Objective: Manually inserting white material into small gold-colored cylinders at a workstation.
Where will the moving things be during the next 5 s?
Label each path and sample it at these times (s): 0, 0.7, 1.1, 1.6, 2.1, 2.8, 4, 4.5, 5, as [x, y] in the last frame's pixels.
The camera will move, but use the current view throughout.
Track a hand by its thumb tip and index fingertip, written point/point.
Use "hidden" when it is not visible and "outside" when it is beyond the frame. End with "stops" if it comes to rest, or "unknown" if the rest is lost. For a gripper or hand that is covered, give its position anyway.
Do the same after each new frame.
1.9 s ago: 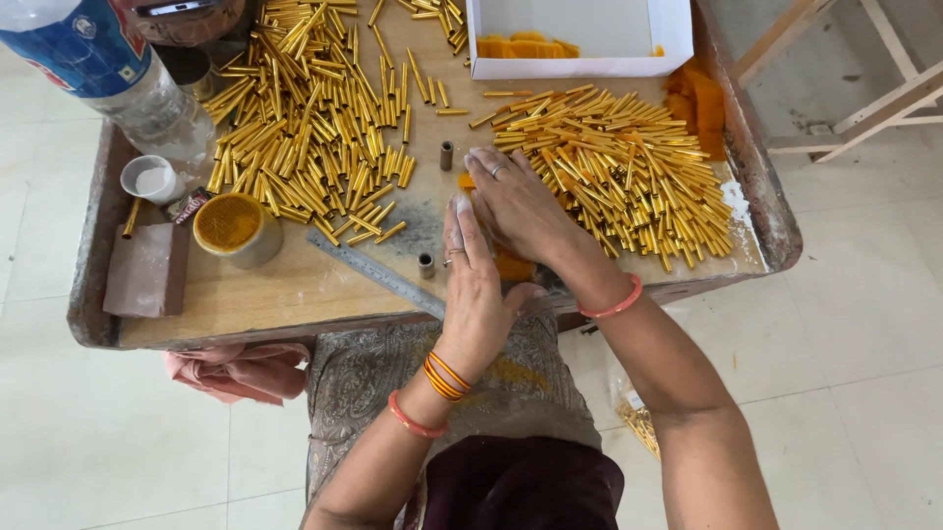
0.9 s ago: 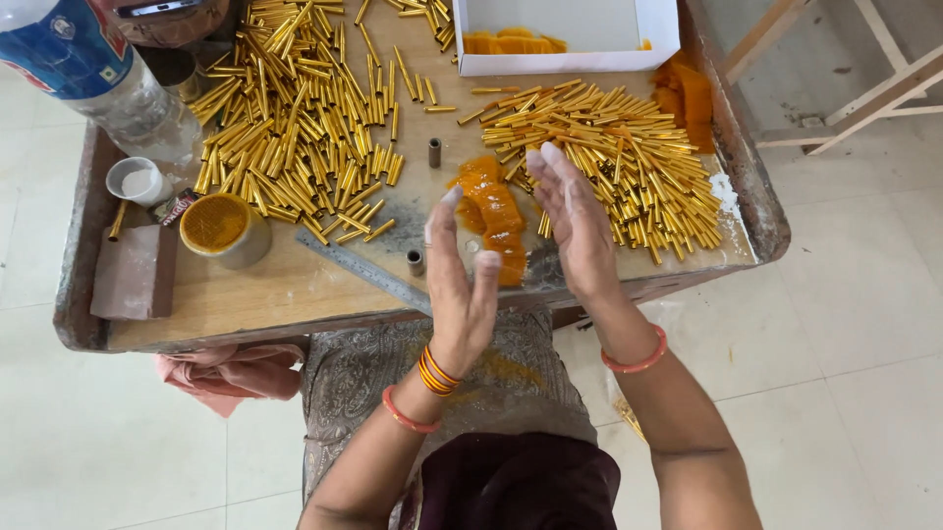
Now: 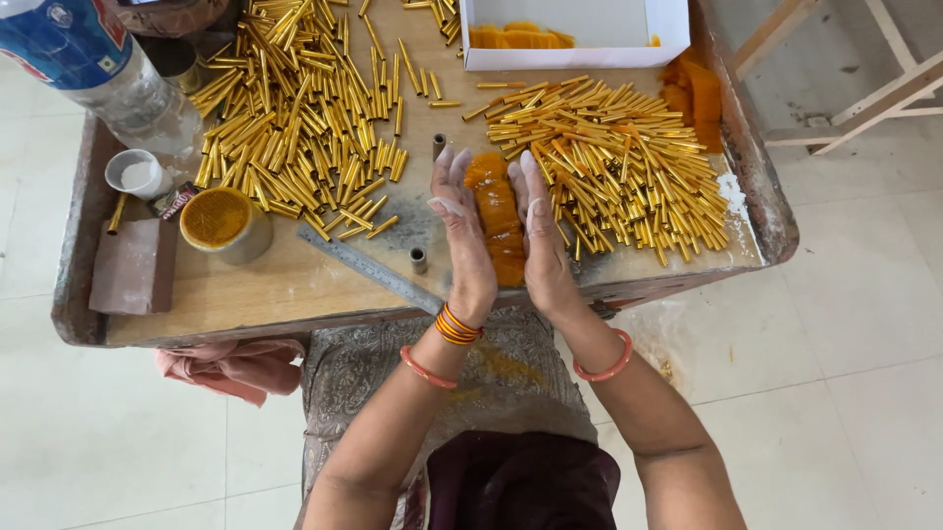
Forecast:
left hand: [429, 205]/[442, 151] [426, 205]/[440, 148] [427, 206]/[442, 149] [421, 255]/[445, 191] [435, 238]/[447, 181] [427, 264]/[445, 196] [440, 244]/[452, 189] [428, 239]/[442, 178] [431, 225]/[446, 164]
right hand: [544, 206]/[531, 160] [506, 244]/[497, 193] [509, 233]/[501, 182] [507, 253]/[508, 231] [565, 225]/[552, 182] [498, 300]/[514, 284] [564, 244]/[555, 192] [526, 258]/[533, 192] [507, 258]/[497, 202]

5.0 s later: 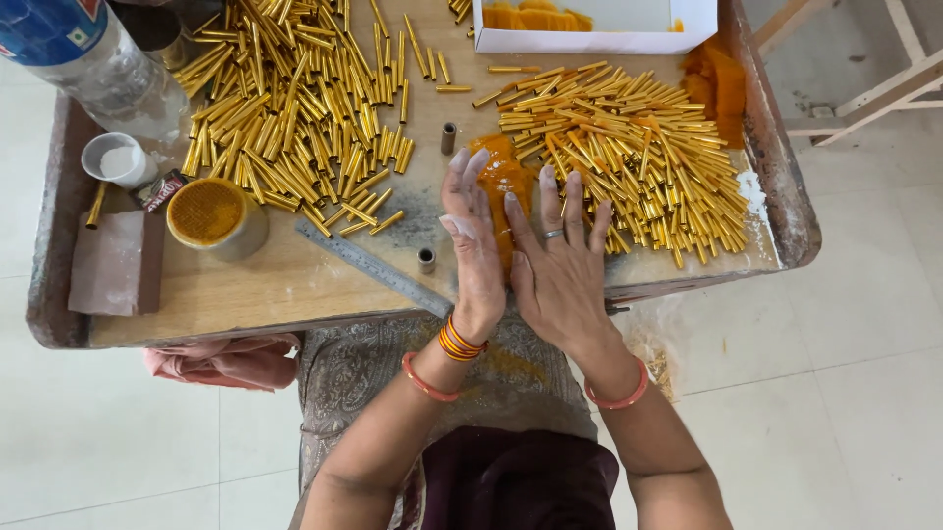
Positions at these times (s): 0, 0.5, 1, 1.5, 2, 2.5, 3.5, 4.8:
gold metal tube: [387, 222] [387, 222] [387, 222] [387, 222] [387, 222] [398, 202] [533, 332] [530, 347]
left hand: [445, 219]/[459, 152] [460, 228]/[466, 152] [481, 222]/[476, 144] [496, 234]/[493, 150] [409, 234]/[404, 228] [402, 208]/[388, 197] [525, 340]/[525, 290] [511, 366]/[524, 340]
right hand: [519, 254]/[511, 195] [534, 253]/[525, 198] [756, 203]/[758, 186] [760, 184]/[766, 188] [524, 205]/[543, 202] [538, 231]/[542, 221] [535, 238]/[531, 225] [534, 243]/[535, 231]

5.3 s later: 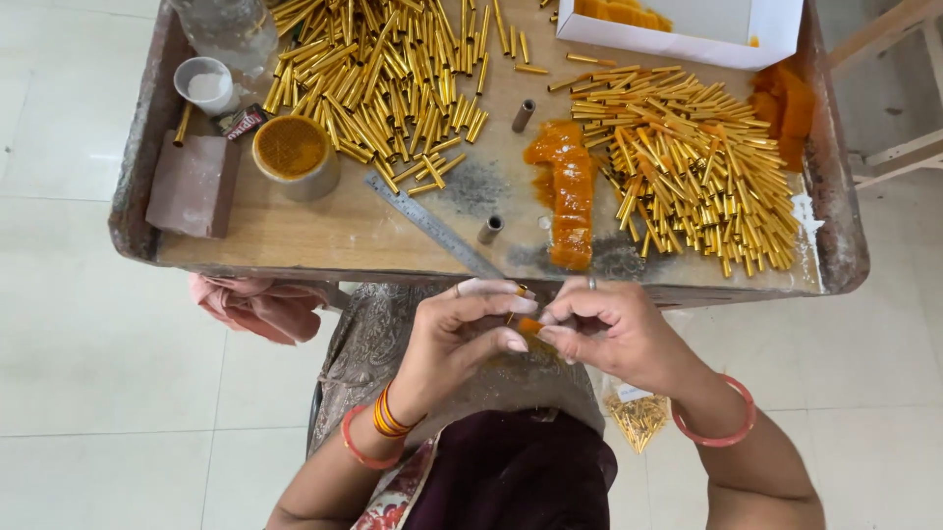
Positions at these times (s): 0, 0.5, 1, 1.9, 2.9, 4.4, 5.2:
gold metal tube: [520, 291] [512, 323] [508, 320] [508, 318] [551, 308] [534, 349] [523, 356]
small orange film piece: [529, 325] [526, 347] [548, 324] [513, 317] hidden [534, 336] [527, 331]
left hand: [518, 340]/[519, 300] [508, 324]/[519, 328] [492, 326]/[492, 304] [496, 323]/[494, 313] [524, 335]/[506, 302] [534, 354]/[539, 342] [525, 352]/[540, 339]
right hand: [550, 336]/[550, 326] [513, 362]/[526, 325] [549, 324]/[549, 318] [510, 326]/[518, 293] [558, 303]/[556, 292] [542, 332]/[545, 328] [579, 305]/[581, 306]

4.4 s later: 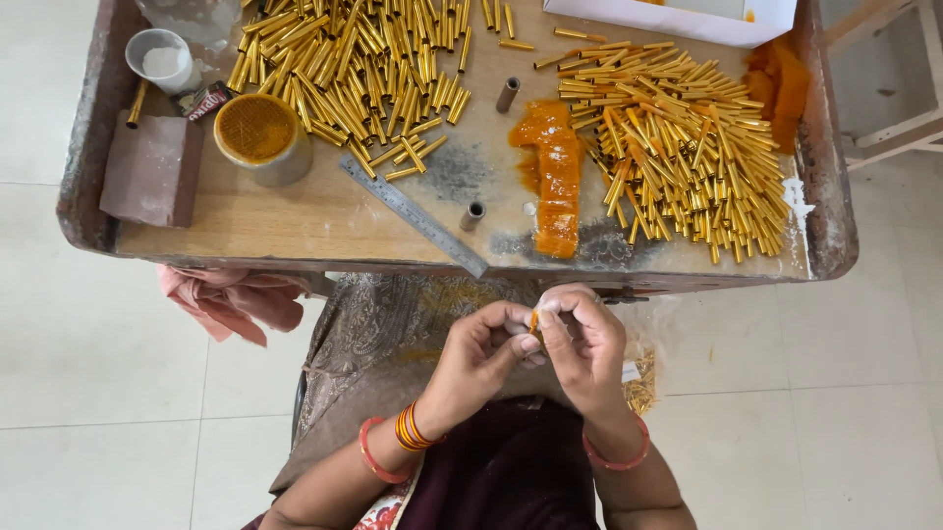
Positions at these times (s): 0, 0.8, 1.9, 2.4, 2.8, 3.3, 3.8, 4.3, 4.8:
gold metal tube: [533, 333] [520, 340] [521, 323] [539, 327] [535, 291] [544, 252] [559, 293] [533, 261] [525, 219]
small orange film piece: [533, 319] [526, 315] [517, 309] [517, 301] [517, 295] [528, 299] [540, 303] [512, 267] [510, 220]
left hand: [533, 339]/[539, 326] [524, 336]/[539, 323] [518, 332]/[527, 323] [517, 335]/[516, 323] [508, 324]/[509, 314] [515, 319]/[509, 281] [534, 337]/[535, 317] [508, 306]/[478, 272] [449, 264]/[433, 261]
right hand: [542, 316]/[545, 312] [581, 288]/[584, 289] [558, 310]/[555, 303] [547, 331]/[555, 318] [541, 294]/[551, 282] [532, 249]/[542, 237] [572, 286]/[574, 276] [543, 262]/[557, 244] [526, 223]/[542, 205]

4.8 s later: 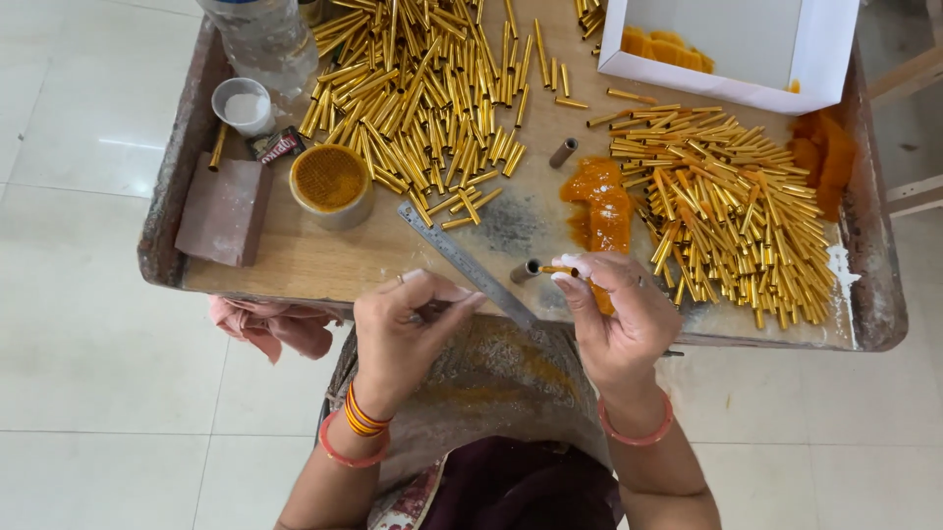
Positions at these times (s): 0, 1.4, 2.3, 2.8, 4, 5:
gold metal tube: [561, 269] hidden [586, 316] [628, 388] [556, 381] [540, 351]
gold metal tube: [458, 222] [509, 248] [501, 258] stops
small orange film piece: [547, 269] hidden hidden [599, 391] hidden [523, 340]
left hand: [482, 305]/[467, 301] [507, 258]/[503, 249] [546, 348]/[579, 370] [586, 403]/[582, 362] [540, 372]/[539, 364] [501, 345]/[477, 304]
right hand: [561, 273]/[579, 258] [545, 286]/[569, 264] [597, 313]/[602, 301] [652, 386]/[646, 375] [560, 395]/[561, 369] [545, 364]/[549, 344]

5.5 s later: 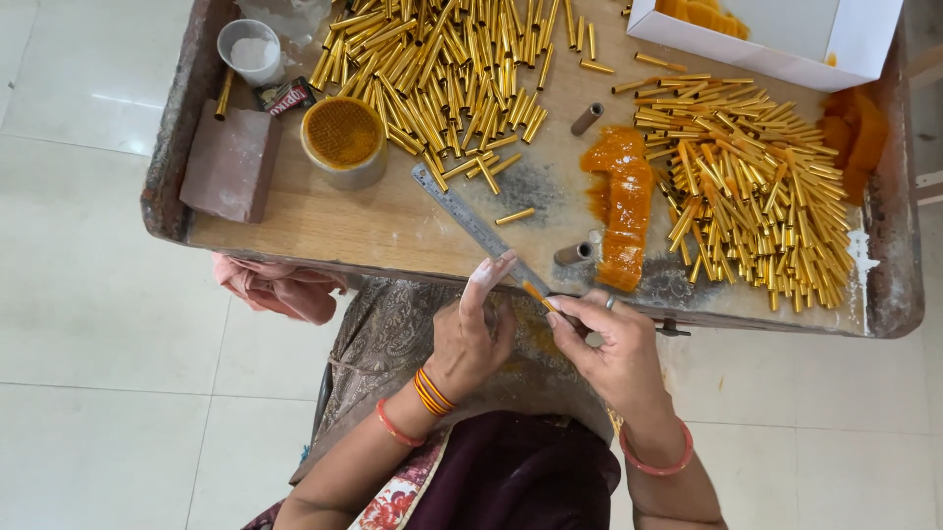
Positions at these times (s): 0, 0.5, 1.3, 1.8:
gold metal tube: [548, 305] [547, 304] [571, 348] hidden
small orange film piece: [532, 291] [531, 292] [555, 333] hidden
left hand: [505, 303]/[484, 262] [506, 302]/[485, 263] [530, 314]/[538, 310] [537, 211]/[541, 192]
right hand: [551, 319]/[552, 297] [549, 319]/[551, 299] [575, 358]/[577, 340] [721, 241]/[742, 227]

